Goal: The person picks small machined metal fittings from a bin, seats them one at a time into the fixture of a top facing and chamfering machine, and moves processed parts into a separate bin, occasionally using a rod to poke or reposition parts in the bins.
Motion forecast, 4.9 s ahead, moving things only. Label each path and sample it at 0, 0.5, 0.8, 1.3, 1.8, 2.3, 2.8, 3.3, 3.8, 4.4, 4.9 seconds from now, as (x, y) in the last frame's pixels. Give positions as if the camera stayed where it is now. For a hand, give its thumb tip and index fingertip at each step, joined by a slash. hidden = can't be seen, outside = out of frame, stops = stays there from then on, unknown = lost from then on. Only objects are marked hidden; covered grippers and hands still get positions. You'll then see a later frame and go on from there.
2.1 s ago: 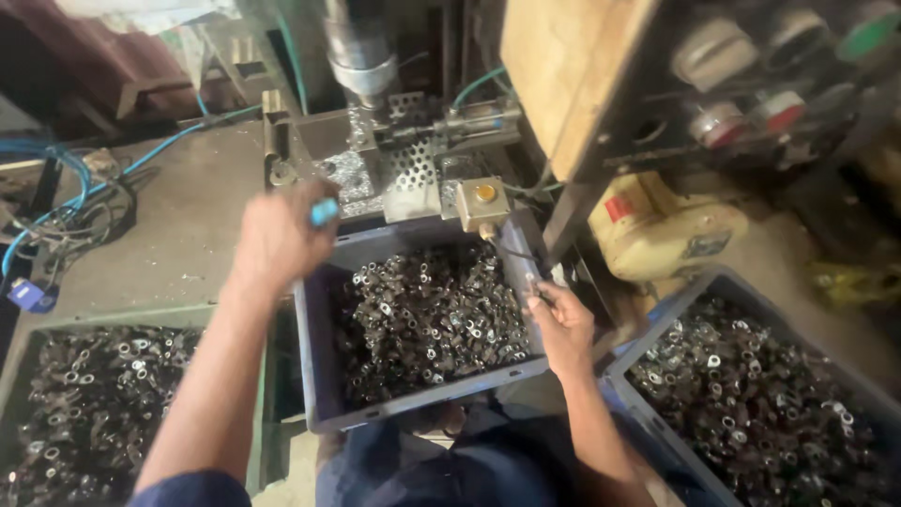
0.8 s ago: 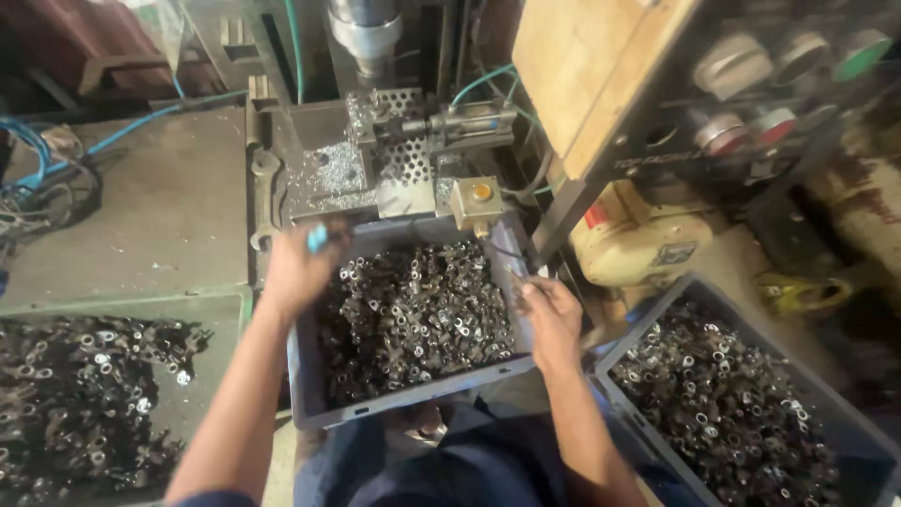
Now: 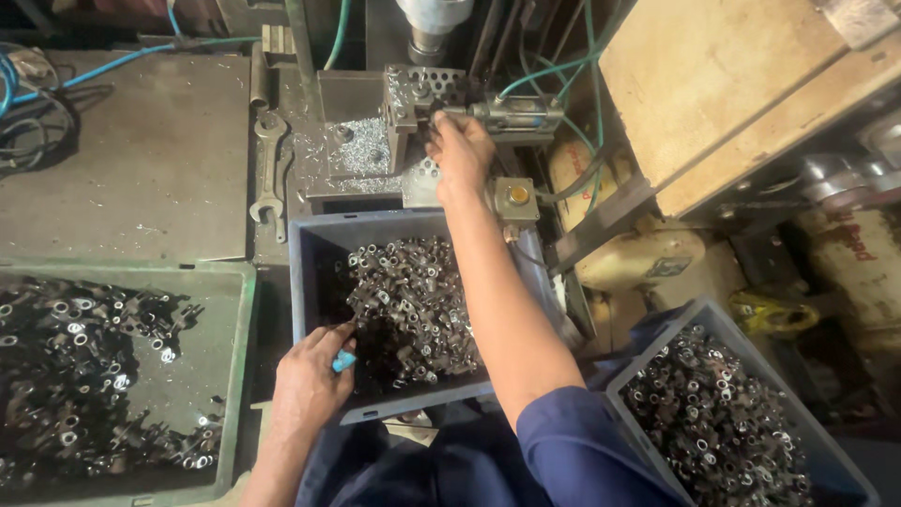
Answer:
thin metal rod with blue handle: (351, 339) (342, 326) (336, 314) (339, 310) (339, 310) (337, 312) (204, 340) (108, 353) (133, 279) (143, 278) (351, 355)
small metal fitting: (435, 118) hidden hidden hidden hidden hidden hidden hidden hidden hidden (436, 96)
small metal fitting: hidden hidden hidden hidden (446, 259) (473, 301) (481, 304) hidden hidden hidden hidden
left hand: (351, 346)/(352, 326) (341, 342)/(338, 325) (331, 342)/(326, 325) (338, 332)/(332, 315) (339, 330)/(334, 315) (336, 331)/(335, 317) (227, 328)/(218, 316) (128, 376)/(123, 367) (172, 323)/(158, 319) (177, 302)/(177, 297) (342, 371)/(352, 337)
right hand: (438, 116)/(441, 120) (504, 188)/(511, 174) (504, 212)/(511, 187) (428, 248)/(422, 233) (452, 262)/(450, 250) (483, 311)/(484, 289) (490, 322)/(495, 300) (490, 330)/(493, 305) (484, 330)/(487, 311) (481, 330)/(483, 310) (409, 335)/(399, 312)

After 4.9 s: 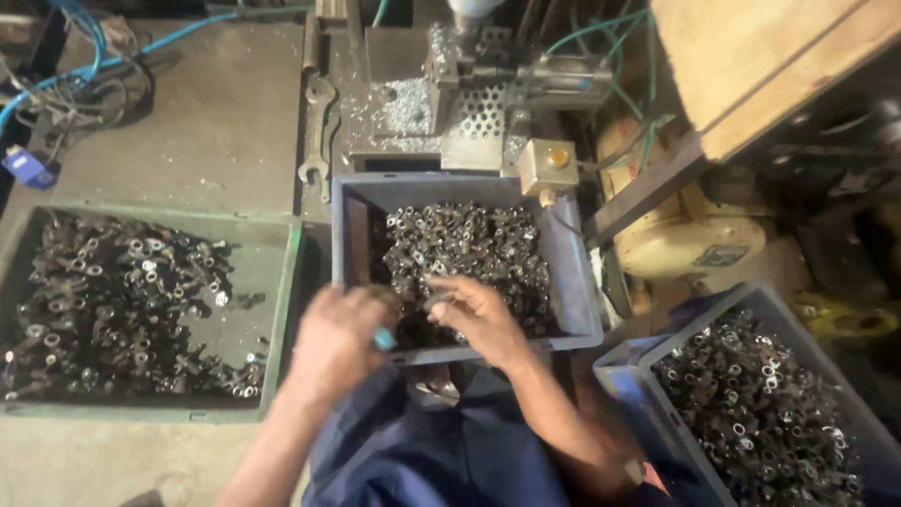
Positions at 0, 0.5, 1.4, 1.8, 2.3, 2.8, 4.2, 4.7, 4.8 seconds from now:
thin metal rod with blue handle: (383, 324) (450, 310) (433, 93) (396, 112) (385, 291) (388, 292) (225, 269) (221, 324) (242, 326)
small metal fitting: (396, 300) (470, 323) (555, 281) (553, 280) (484, 133) (472, 81) (484, 71) stops
left hand: (374, 338)/(384, 307) (442, 373)/(467, 329) (416, 100)/(427, 88) (413, 131)/(411, 127) (386, 302)/(389, 279) (390, 298)/(390, 275) (255, 307)/(250, 302) (244, 338)/(250, 317) (274, 319)/(266, 296)
right hand: (440, 310)/(431, 288) (471, 332)/(467, 321) (550, 293)/(553, 280) (554, 289)/(555, 275) (495, 140)/(493, 131) (480, 80)/(479, 81) (524, 302)/(533, 286) stops

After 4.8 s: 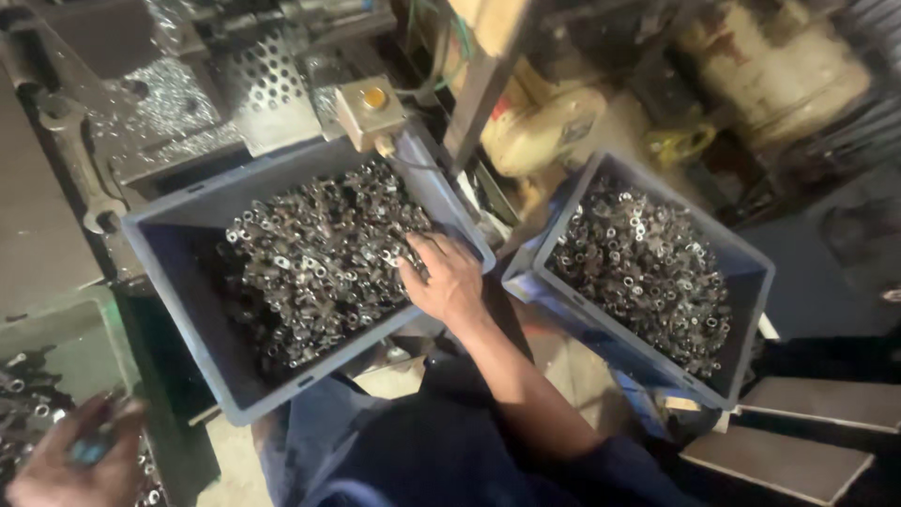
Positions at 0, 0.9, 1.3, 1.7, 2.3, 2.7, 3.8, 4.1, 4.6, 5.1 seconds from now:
thin metal rod with blue handle: (101, 430) (282, 296) (265, 285) (240, 305) (247, 287) (243, 293) (224, 304) (231, 298) (230, 290) (243, 284)
small metal fitting: (127, 406) (339, 305) (345, 286) (343, 259) (385, 333) (378, 333) hidden hidden (366, 378) (401, 279)
left hand: (141, 401)/(116, 381) (344, 315)/(330, 311) (340, 294)/(324, 286) (315, 313)/(297, 308) (316, 318)/(291, 315) (305, 314)/(286, 308) (289, 316)/(274, 313) (289, 321)/(275, 311) (291, 331)/(225, 284) (291, 328)/(223, 283)
right hand: (401, 259)/(408, 234) (368, 327)/(343, 294) (359, 281)/(347, 261) (342, 269)/(345, 249) (390, 351)/(394, 341) (383, 343)/(388, 336) (347, 425)/(345, 421) (333, 424)/(339, 416) (367, 388)/(363, 385) (404, 291)/(394, 276)

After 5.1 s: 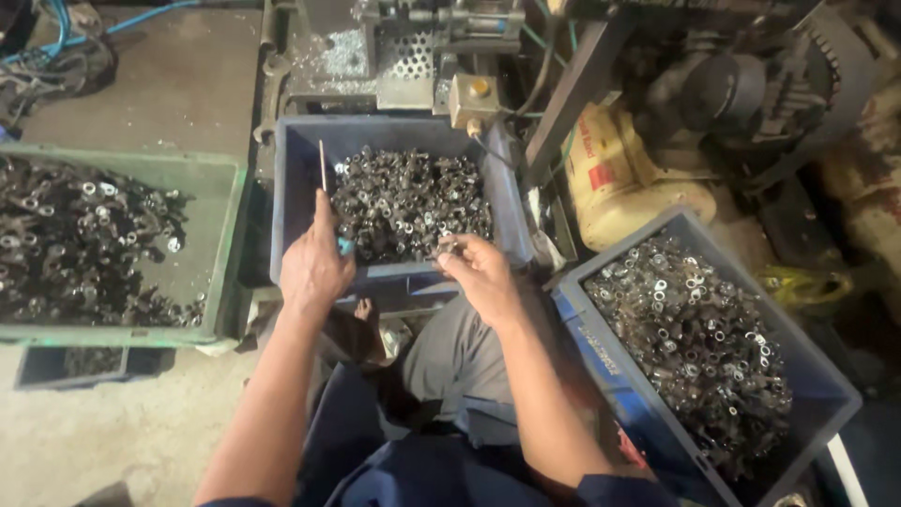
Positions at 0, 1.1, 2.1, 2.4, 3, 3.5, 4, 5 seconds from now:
thin metal rod with blue handle: (328, 197) (379, 25) (332, 157) (333, 152) (333, 149) (334, 148) (333, 147) (173, 209)
small metal fitting: (446, 249) (430, 215) (399, 58) (425, 57) (422, 14) (409, 34) (408, 23) (399, 12)
left hand: (346, 251)/(316, 189) (362, 27)/(356, 28) (330, 173)/(326, 155) (330, 171)/(326, 152) (332, 170)/(327, 149) (331, 169)/(328, 149) (331, 168)/(329, 147) (187, 221)/(176, 194)
right hand: (445, 259)/(441, 245) (436, 227)/(442, 227) (412, 56)/(409, 55) (439, 52)/(435, 50) (439, 25)/(433, 30) (425, 30)/(426, 27) (406, 38)/(417, 20) (421, 218)/(439, 187)

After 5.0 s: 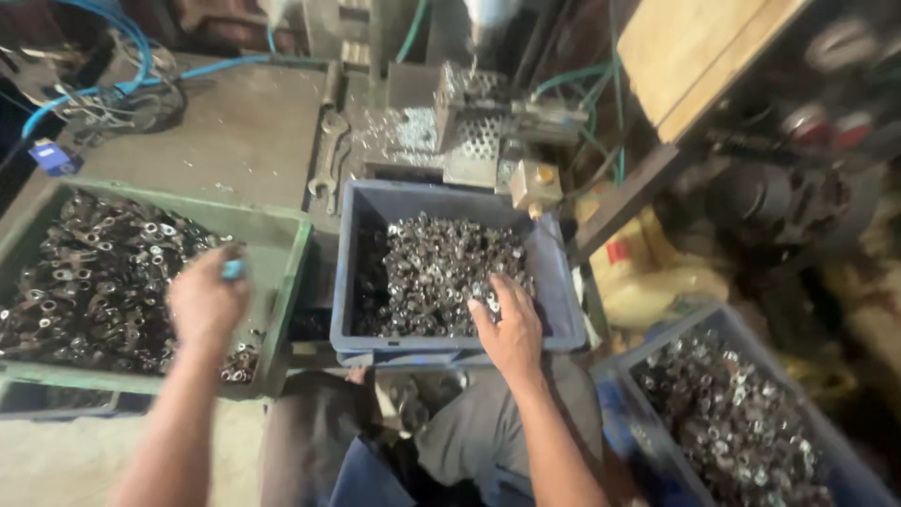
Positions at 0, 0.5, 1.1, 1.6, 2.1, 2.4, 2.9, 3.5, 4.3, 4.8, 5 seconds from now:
thin metal rod with blue handle: (229, 261) (184, 286) (185, 283) (197, 257) (494, 281) (487, 281) (394, 273) (408, 157) (459, 114) (422, 124) (388, 200)
small metal fitting: hidden hidden hidden (222, 281) (491, 296) (497, 288) (491, 285) (469, 294) (473, 306) (466, 296) (472, 299)
left hand: (241, 274)/(236, 245) (190, 314)/(194, 316) (197, 298)/(191, 312) (227, 282)/(220, 272) (483, 329)/(494, 301) (475, 330)/(490, 299) (393, 298)/(388, 271) (423, 164)/(418, 152) (442, 113)/(437, 113) (433, 137)/(425, 129) (387, 213)/(385, 199)
right hand: (477, 295)/(497, 266) (467, 311)/(479, 289) (463, 311)/(474, 290) (467, 306)/(474, 288) (496, 294)/(485, 290) (494, 295)/(493, 285) (486, 302)/(489, 283) (477, 306)/(477, 300) stops

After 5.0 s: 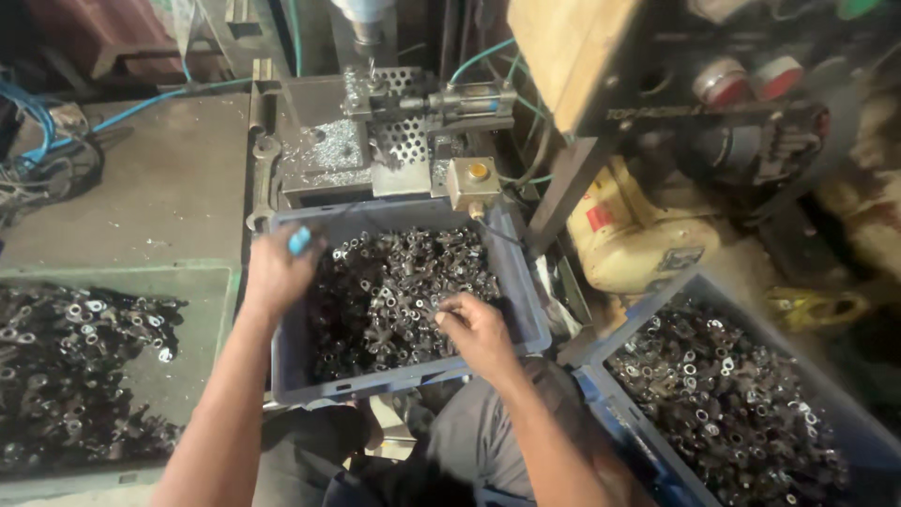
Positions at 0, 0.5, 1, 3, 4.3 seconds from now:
thin metal rod with blue handle: (321, 225) (330, 239) (333, 237) (331, 265) (132, 326)
small metal fitting: (434, 310) (387, 159) (394, 110) hidden (394, 108)
left hand: (323, 240)/(318, 224) (327, 267)/(329, 247) (329, 266)/(330, 245) (319, 279)/(323, 256) (178, 353)/(157, 362)
right hand: (440, 317)/(439, 309) (420, 158)/(420, 155) (416, 98)/(420, 100) outside (415, 329)/(418, 309)

